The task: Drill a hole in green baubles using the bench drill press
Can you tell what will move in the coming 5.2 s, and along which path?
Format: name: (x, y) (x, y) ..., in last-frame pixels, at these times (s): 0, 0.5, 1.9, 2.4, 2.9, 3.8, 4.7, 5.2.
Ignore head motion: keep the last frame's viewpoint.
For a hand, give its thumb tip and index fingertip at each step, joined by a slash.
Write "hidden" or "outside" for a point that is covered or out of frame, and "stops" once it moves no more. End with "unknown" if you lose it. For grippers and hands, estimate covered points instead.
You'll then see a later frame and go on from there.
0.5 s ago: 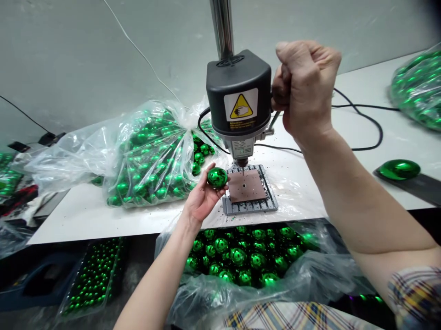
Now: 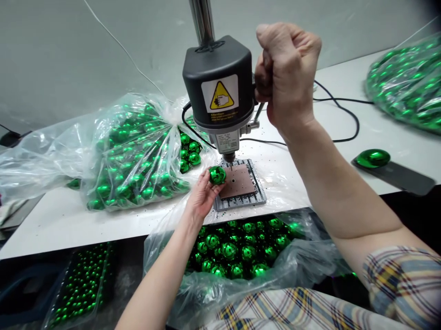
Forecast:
drill press feed lever: (261, 106) (261, 106) (260, 127) (262, 133) (260, 112) (260, 105) stops
shiny green bauble: (217, 175) (228, 172) (233, 176) (233, 176) (225, 182) (205, 199) (204, 198) (201, 202)
left hand: (212, 170)/(212, 169) (231, 173)/(221, 167) (240, 183)/(230, 171) (240, 183)/(230, 171) unknown
right hand: (260, 30)/(272, 64) (260, 27)/(273, 65) (272, 101)/(287, 141) (267, 148)/(288, 166) (260, 54)/(276, 87) (251, 43)/(270, 65) (255, 38)/(265, 65) (252, 37)/(269, 66)

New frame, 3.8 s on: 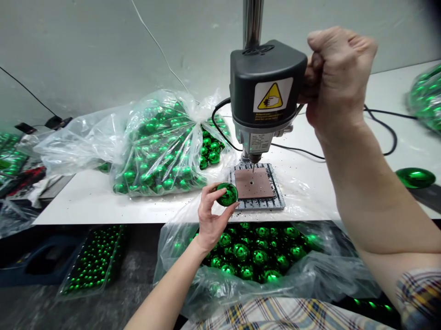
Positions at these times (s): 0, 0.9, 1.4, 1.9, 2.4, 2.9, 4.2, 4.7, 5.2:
shiny green bauble: (214, 158) (214, 158) (214, 158) (214, 158) (214, 158) (214, 158) (231, 178) (244, 173) (252, 176)
left hand: (236, 205)/(226, 193) (234, 208)/(224, 183) (232, 211)/(220, 188) (231, 213)/(223, 191) (231, 212)/(212, 193) (228, 228)/(230, 214) (225, 172)/(232, 174) (247, 176)/(240, 166) (255, 184)/(252, 169)
right hand: (303, 45)/(322, 67) (308, 40)/(318, 66) (306, 39)/(322, 68) (308, 42)/(320, 68) (305, 43)/(319, 70) (302, 37)/(321, 71) (309, 38)/(321, 65) (311, 26)/(318, 65) (314, 25)/(322, 61)

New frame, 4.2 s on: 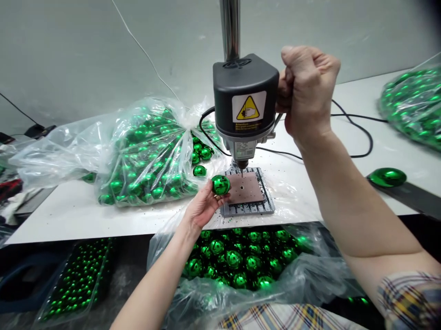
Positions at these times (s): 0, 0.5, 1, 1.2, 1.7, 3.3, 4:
drill press feed lever: (280, 115) (280, 116) (280, 116) (280, 116) (281, 123) (279, 135) (278, 117)
shiny green bauble: (220, 185) (234, 179) (242, 182) (244, 183) (244, 182) (243, 182) hidden
left hand: (215, 179)/(222, 181) (237, 182)/(230, 172) (246, 189)/(242, 174) (249, 188)/(244, 176) (249, 187)/(240, 176) (248, 188)/(240, 176) (207, 172)/(208, 168)
right hand: (282, 55)/(293, 79) (282, 44)/(292, 79) (285, 43)/(294, 76) (285, 44)/(293, 74) (290, 51)/(302, 98) (290, 114)/(300, 149) (280, 63)/(295, 81)

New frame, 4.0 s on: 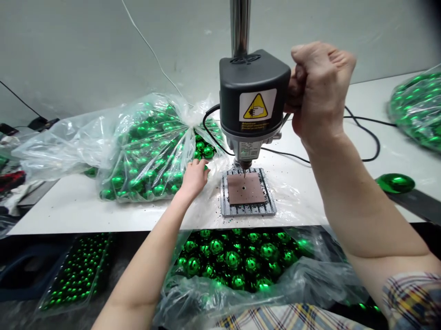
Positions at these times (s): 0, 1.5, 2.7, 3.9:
shiny green bauble: (201, 168) (214, 170) (242, 182) (246, 182)
left hand: (208, 171)/(210, 167) (218, 167)/(209, 165) (249, 188)/(244, 174) (252, 189)/(246, 174)
right hand: (291, 60)/(307, 79) (296, 44)/(308, 76) (296, 42)/(313, 74) unknown

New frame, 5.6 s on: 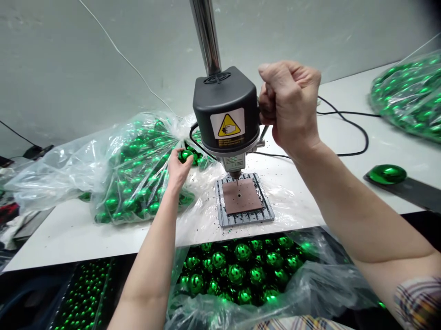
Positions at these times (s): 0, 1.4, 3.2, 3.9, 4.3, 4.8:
drill press feed lever: (265, 128) (267, 127) (269, 152) (267, 126) stops
shiny green bauble: (185, 156) (223, 190) (241, 190) (238, 205) hidden hidden
left hand: (193, 157)/(187, 150) (229, 192)/(220, 183) (248, 197)/(237, 184) (247, 218)/(238, 201) (195, 177)/(197, 173) (194, 167)/(192, 159)
right hand: (252, 59)/(275, 99) (254, 62)/(275, 89) (279, 154)/(295, 175) (258, 66)/(276, 90) (255, 68)/(275, 95) (253, 59)/(273, 95)

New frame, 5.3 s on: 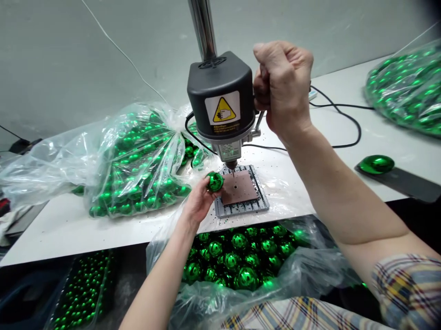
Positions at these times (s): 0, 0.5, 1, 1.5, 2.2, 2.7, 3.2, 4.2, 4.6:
drill press feed lever: (261, 114) (262, 115) (262, 115) (262, 115) (263, 115) (264, 114) (264, 114) (265, 131) (265, 138)
shiny green bauble: (214, 182) (227, 183) (233, 183) (233, 188) (217, 183) (231, 181) (232, 179) (235, 181) (236, 182)
left hand: (211, 176)/(215, 174) (230, 180)/(226, 174) (236, 179)/(232, 173) (234, 197)/(225, 182) (215, 181)/(213, 177) (234, 181)/(227, 174) (236, 182)/(229, 171) (244, 189)/(235, 174) (244, 189)/(235, 174)
right hand: (248, 39)/(269, 77) (254, 44)/(270, 74) (256, 44)/(272, 75) (256, 43)/(273, 75) (257, 45)/(271, 75) (259, 43)/(275, 74) (259, 43)/(274, 74) (269, 89)/(285, 132) (274, 135)/(289, 162)

